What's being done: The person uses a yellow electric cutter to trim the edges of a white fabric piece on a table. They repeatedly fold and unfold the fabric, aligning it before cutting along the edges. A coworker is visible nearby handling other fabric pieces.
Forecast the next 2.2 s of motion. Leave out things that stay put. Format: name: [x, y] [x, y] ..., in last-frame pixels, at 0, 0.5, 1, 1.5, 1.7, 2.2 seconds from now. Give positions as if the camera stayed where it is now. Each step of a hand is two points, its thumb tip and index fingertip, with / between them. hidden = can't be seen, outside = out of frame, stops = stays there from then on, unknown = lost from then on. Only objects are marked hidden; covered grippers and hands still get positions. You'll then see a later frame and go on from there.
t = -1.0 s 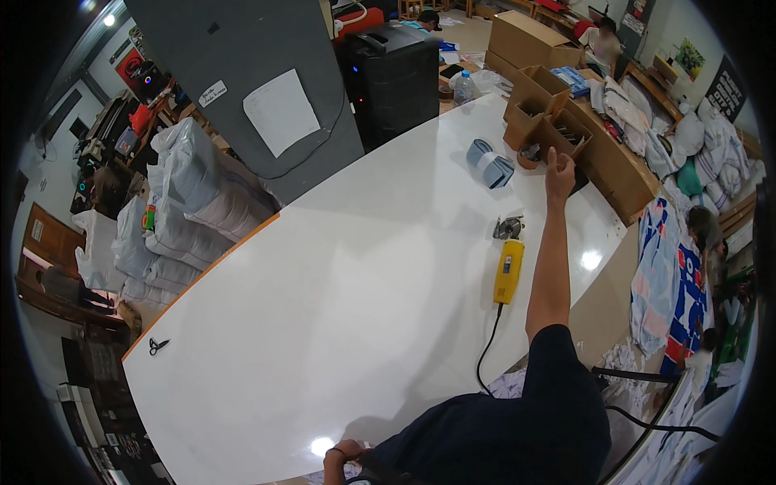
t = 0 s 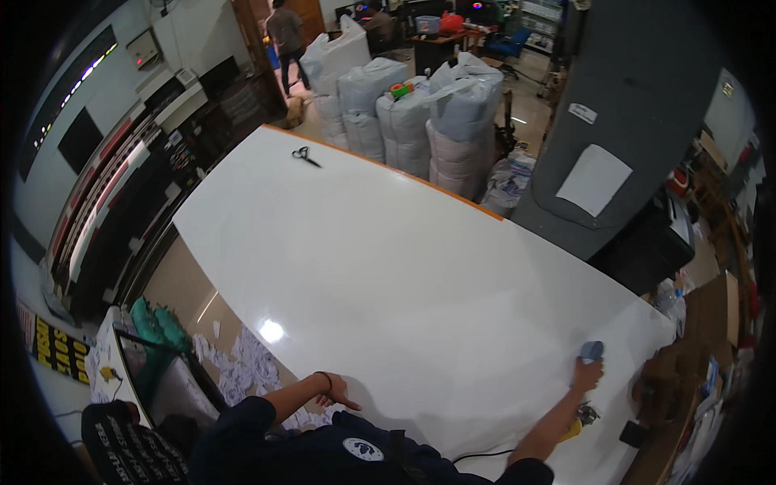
rolled light blue fabric bundle: [590, 354] [500, 359] [402, 410] outside outside outside
left hand: [362, 410]/[325, 403] [354, 400]/[322, 391] [356, 387]/[342, 371] [357, 394]/[355, 376] [359, 400]/[360, 381] [374, 465]/[383, 454]
right hand: [579, 360]/[599, 359] [481, 369]/[506, 364] [386, 419]/[411, 405] outside outside outside

